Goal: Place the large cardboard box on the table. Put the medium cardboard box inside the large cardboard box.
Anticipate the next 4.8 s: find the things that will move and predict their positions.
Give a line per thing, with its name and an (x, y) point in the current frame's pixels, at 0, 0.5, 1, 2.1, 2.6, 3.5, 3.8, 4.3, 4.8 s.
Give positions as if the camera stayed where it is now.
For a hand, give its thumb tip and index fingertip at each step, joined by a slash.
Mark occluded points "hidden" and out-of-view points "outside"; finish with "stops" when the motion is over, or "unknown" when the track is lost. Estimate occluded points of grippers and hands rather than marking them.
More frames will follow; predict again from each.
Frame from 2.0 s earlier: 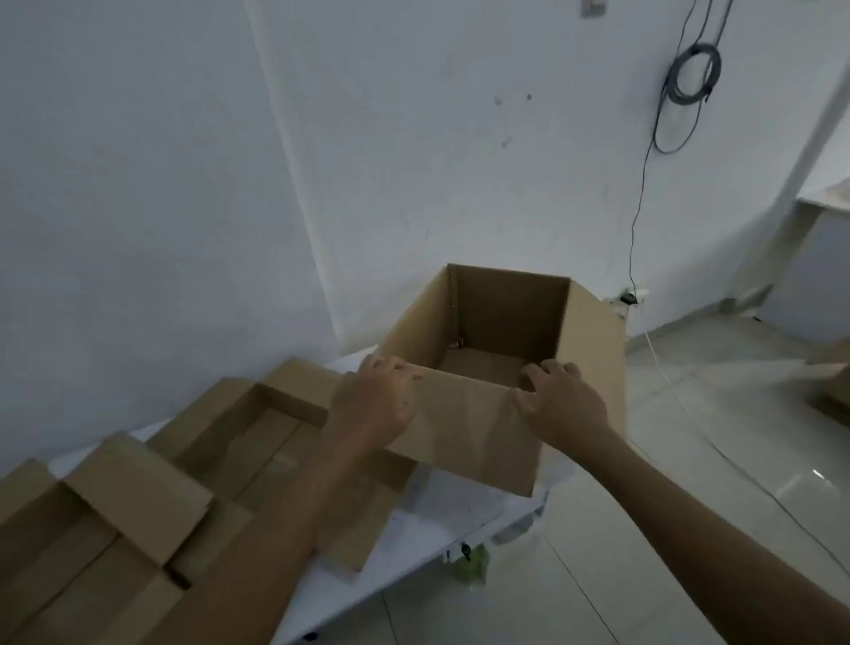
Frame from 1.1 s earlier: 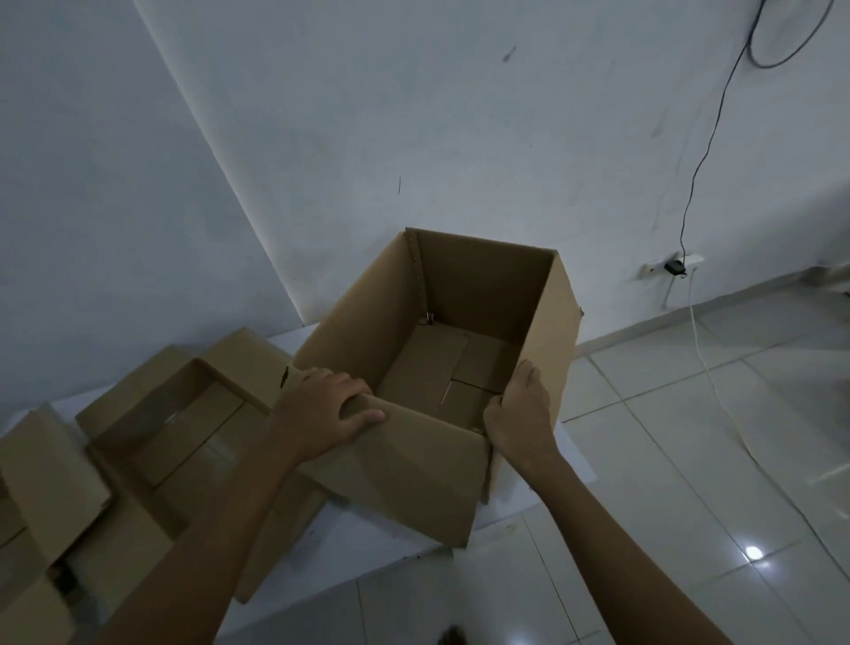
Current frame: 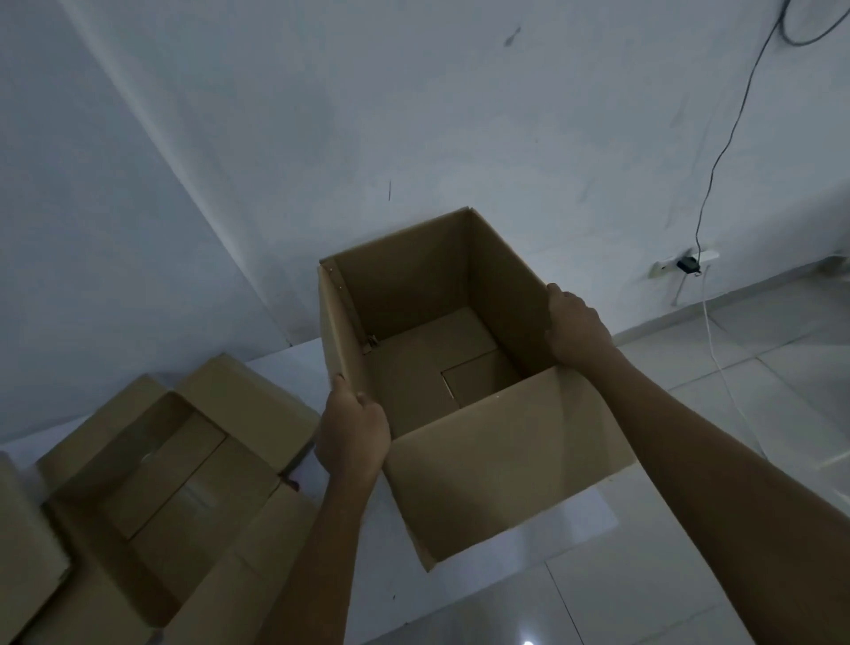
large cardboard box: (454, 372) (449, 348) stops
medium shallow cardboard box: (179, 499) (179, 499) (179, 499) (195, 512) (253, 488) (244, 475) stops
small cardboard box: (24, 559) (24, 559) (24, 559) (24, 559) (24, 559) (24, 559) (24, 559) outside outside
left hand: (354, 395)/(331, 370) (333, 380)/(331, 374) (183, 634)/(186, 592) (137, 610)/(89, 586) (161, 556)/(149, 522) (77, 642)/(87, 620) outside outside outside
right hand: (556, 326)/(553, 302) (502, 317)/(498, 300) (237, 571)/(242, 550) (287, 495)/(287, 489) (328, 533)/(334, 523) (166, 614)/(183, 605) outside outside (4, 616)/(23, 571)

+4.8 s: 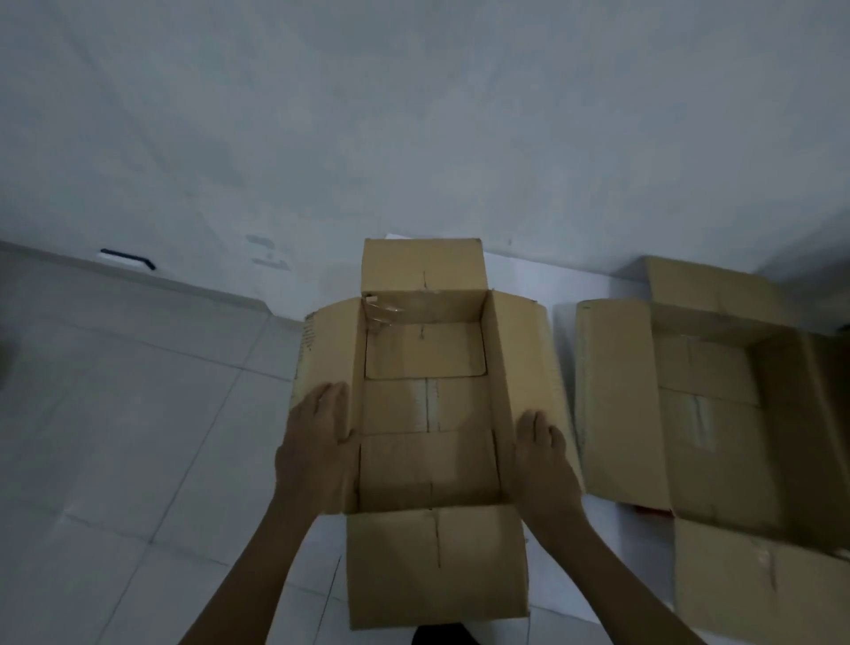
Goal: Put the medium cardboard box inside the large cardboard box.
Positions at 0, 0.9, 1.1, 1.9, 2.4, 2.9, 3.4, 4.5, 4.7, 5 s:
medium shallow cardboard box: (717, 426) (717, 426) (717, 426) (717, 426) (752, 453) (725, 465) (782, 448) outside outside outside
small cardboard box: (430, 406) (449, 348) stops
left hand: (356, 429)/(337, 384) (400, 383)/(393, 344) (516, 449)/(510, 438) (684, 505)/(643, 502) (737, 486)/(712, 451) (679, 497)/(658, 449) (731, 460)/(740, 443) outside outside outside
right hand: (527, 447)/(534, 410) (525, 417)/(551, 396) (591, 463)/(602, 449) outside outside outside outside outside outside outside

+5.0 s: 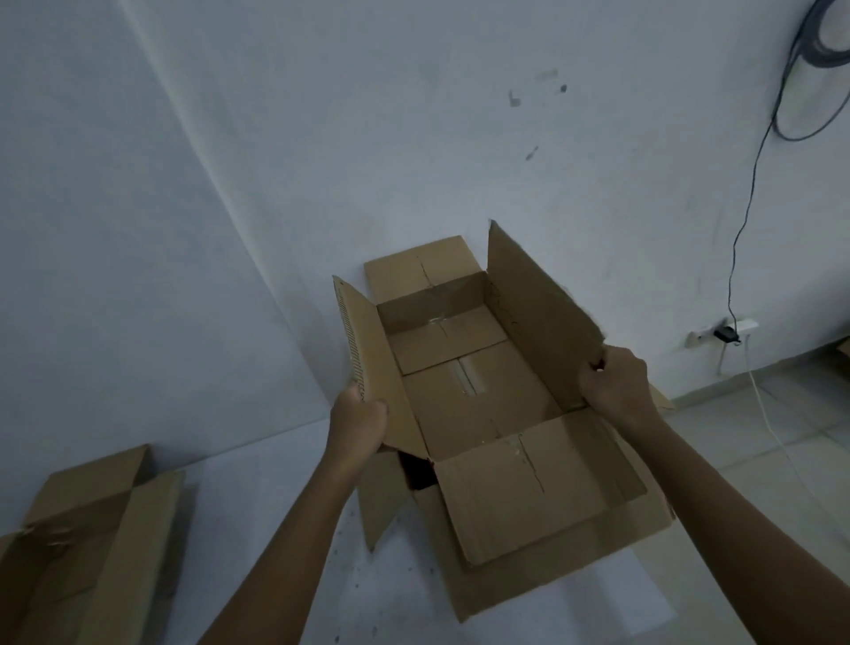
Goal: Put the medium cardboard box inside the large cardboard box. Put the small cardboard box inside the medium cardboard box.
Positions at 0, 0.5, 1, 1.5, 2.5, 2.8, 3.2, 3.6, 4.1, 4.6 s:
medium shallow cardboard box: (475, 386) (481, 391) (477, 406) (468, 408) stops
small cardboard box: (60, 572) (60, 572) (60, 572) (60, 572) (60, 572) (60, 572) (54, 624) (48, 627) (72, 611) (100, 574)
left hand: (376, 406)/(390, 391) (410, 430)/(407, 418) (429, 436)/(410, 398) (428, 429)/(426, 415) outside outside outside outside outside outside
right hand: (592, 368)/(595, 385) (572, 365)/(572, 371) (568, 398)/(562, 398) (535, 389)/(537, 400) outside (97, 642)/(124, 632) (41, 636)/(23, 641) outside/(11, 640) (28, 604)/(48, 577) (42, 538)/(56, 533)

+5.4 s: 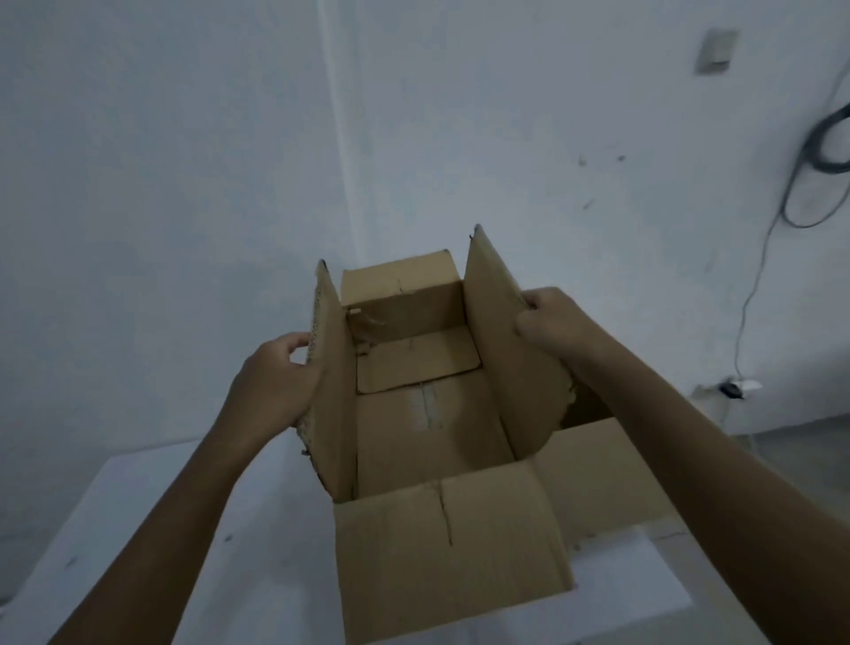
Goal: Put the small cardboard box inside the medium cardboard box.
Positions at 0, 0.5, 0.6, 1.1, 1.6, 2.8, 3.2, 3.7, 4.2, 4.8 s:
large cardboard box: (591, 465) (591, 465) (591, 465) (591, 465) (591, 465) (591, 465) (591, 465) (591, 465) (550, 415) (560, 384)
small cardboard box: (428, 406) (539, 334) (543, 341) (546, 360) (534, 380) (529, 394) (531, 388) (528, 401) (538, 393) (549, 365)
left hand: (325, 351)/(323, 332) (462, 303)/(463, 280) (471, 309)/(478, 287) (482, 329)/(495, 316) (480, 344)/(495, 330) (492, 372)/(483, 365) (484, 381)/(477, 372) (490, 402)/(471, 391) (466, 397)/(450, 393) (482, 361)/(482, 364)
right hand: (525, 322)/(510, 324) (625, 264)/(617, 265) (622, 274)/(617, 276) (610, 294)/(612, 291) (593, 332)/(592, 331) (590, 377)/(581, 366) (588, 373)/(579, 354) (588, 394)/(581, 380) (611, 377)/(615, 378) (617, 361)/(615, 354)

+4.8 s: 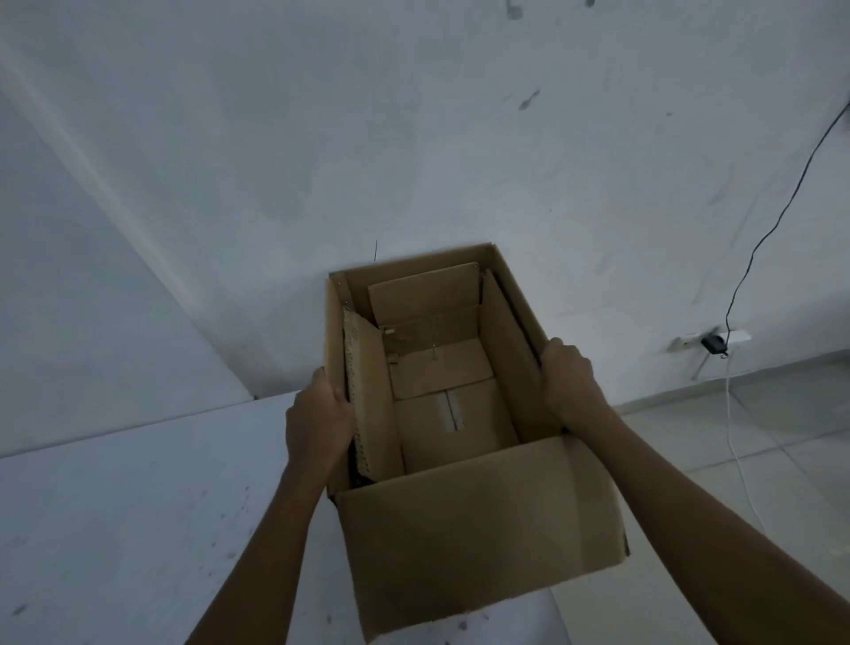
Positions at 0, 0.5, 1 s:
left hand: (332, 391)/(335, 394) (336, 388)/(318, 378) (326, 454)/(309, 424)
right hand: (550, 377)/(550, 365) (531, 354)/(537, 337) (413, 432)/(423, 426)

